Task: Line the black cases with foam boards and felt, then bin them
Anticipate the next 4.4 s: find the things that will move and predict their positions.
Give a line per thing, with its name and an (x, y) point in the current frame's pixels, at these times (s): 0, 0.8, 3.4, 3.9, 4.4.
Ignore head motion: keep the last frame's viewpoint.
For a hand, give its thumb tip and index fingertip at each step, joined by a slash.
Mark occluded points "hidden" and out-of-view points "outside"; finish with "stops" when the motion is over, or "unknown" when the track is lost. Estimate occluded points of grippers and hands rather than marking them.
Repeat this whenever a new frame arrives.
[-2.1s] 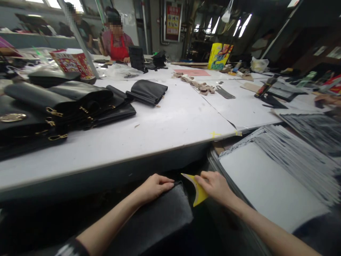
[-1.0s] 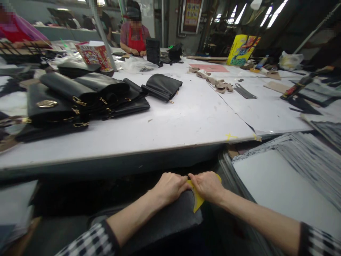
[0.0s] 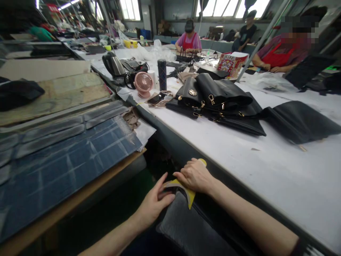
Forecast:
yellow scraper tool: (189, 188) (191, 197) (154, 250) (155, 249) (158, 252)
black case: (192, 231) (192, 235) outside outside outside
left hand: (174, 194)/(168, 173) (177, 195)/(182, 190) unknown
right hand: (175, 174)/(186, 179) (174, 183)/(186, 187) (150, 231)/(139, 230) (152, 230)/(140, 228) (156, 233)/(140, 232)

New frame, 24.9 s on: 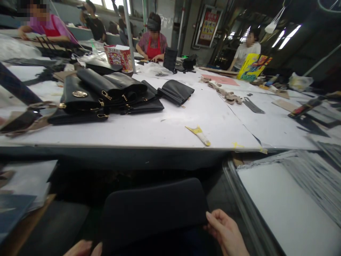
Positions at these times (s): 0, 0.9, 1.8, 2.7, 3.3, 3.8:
right hand: (207, 212)/(211, 223) (190, 229)/(193, 196) (197, 235)/(184, 194) (192, 225)/(185, 184) (191, 222)/(183, 185) (190, 222)/(183, 186)

